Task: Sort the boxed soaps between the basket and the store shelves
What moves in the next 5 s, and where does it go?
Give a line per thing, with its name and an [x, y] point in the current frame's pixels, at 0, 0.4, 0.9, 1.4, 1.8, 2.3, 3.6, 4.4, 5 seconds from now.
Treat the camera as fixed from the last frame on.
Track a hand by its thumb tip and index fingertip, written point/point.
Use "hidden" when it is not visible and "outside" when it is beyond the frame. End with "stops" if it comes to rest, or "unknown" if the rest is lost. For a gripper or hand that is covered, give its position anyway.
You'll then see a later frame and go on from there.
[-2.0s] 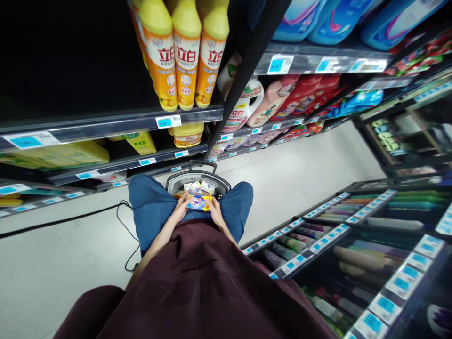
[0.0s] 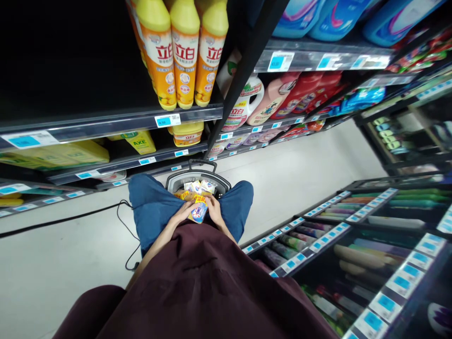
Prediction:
blue and yellow OMO soap pack: [199, 209] [199, 209] [201, 203] [202, 199] stops
left hand: [199, 205]/[201, 204] [200, 204]/[201, 205] [198, 204]/[200, 194] [201, 213]/[200, 193] [191, 200]/[195, 193] [191, 199]/[195, 192] [191, 201]/[190, 198] [194, 200]/[192, 191] [196, 202]/[193, 191]
right hand: [206, 198]/[204, 197] [206, 198]/[204, 198] [211, 194]/[209, 195] [213, 193]/[207, 197] [211, 194]/[207, 193] [202, 201]/[205, 192] [207, 200]/[208, 190] stops

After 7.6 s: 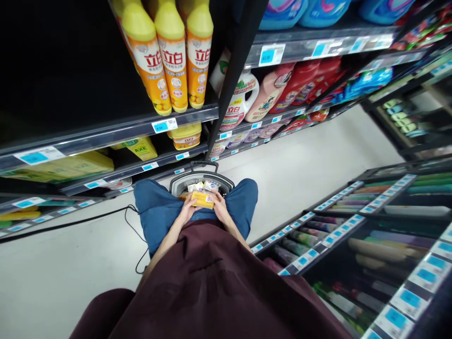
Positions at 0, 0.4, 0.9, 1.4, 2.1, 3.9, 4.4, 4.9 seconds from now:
blue and yellow OMO soap pack: [203, 200] [203, 200] [203, 200] [203, 199] [202, 200] [217, 219] [216, 222] [202, 218]
left hand: [197, 200]/[198, 191] [198, 200]/[197, 192] [199, 201]/[197, 192] [200, 202]/[198, 191] [202, 204]/[197, 192] [215, 226]/[216, 207] [210, 225]/[215, 210] [193, 224]/[198, 211]

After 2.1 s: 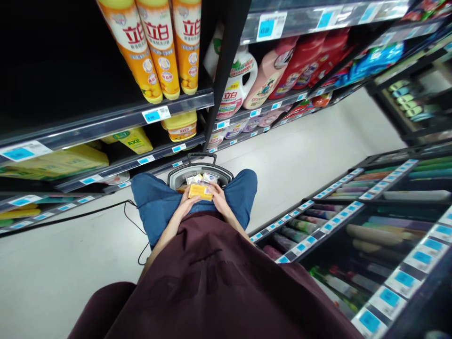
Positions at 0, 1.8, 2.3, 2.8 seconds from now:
blue and yellow OMO soap pack: [201, 192] [215, 211] [215, 213] [200, 210]
left hand: [200, 197]/[195, 184] [213, 218]/[214, 199] [209, 217]/[213, 202] [191, 217]/[196, 203]

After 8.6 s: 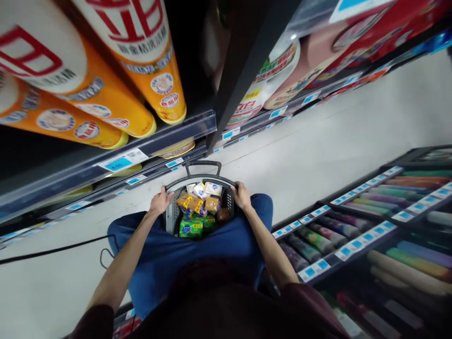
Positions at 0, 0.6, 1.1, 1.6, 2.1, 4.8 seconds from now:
green Chaoneng soap pack: [191, 227] [191, 227] [191, 227] [209, 231] [206, 234] hidden
left hand: [171, 192]/[165, 188] [179, 193]/[172, 182] [203, 225]/[192, 211] [203, 224]/[191, 209] [204, 216]/[195, 204] [143, 205]/[136, 199]

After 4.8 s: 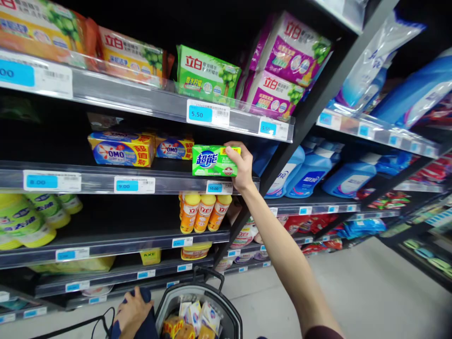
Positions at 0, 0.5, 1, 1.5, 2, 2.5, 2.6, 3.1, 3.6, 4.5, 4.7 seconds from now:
left hand: [147, 299]/[143, 291] [204, 271]/[209, 265] [200, 175]/[204, 143] [193, 171]/[199, 139] [197, 172]/[200, 141] [196, 173]/[200, 142] [196, 173]/[201, 143] [195, 174]/[201, 144] [202, 176]/[203, 146] [193, 172]/[198, 145] [193, 172]/[197, 144]
right hand: [227, 148]/[226, 147] [226, 150]/[224, 146] [224, 145]/[221, 146] [220, 141]/[216, 147] [220, 141]/[216, 147] [220, 142]/[216, 147] [220, 142]/[217, 147] [221, 145]/[217, 147] [221, 146]/[216, 147] [240, 136]/[221, 141] [239, 138]/[221, 140]

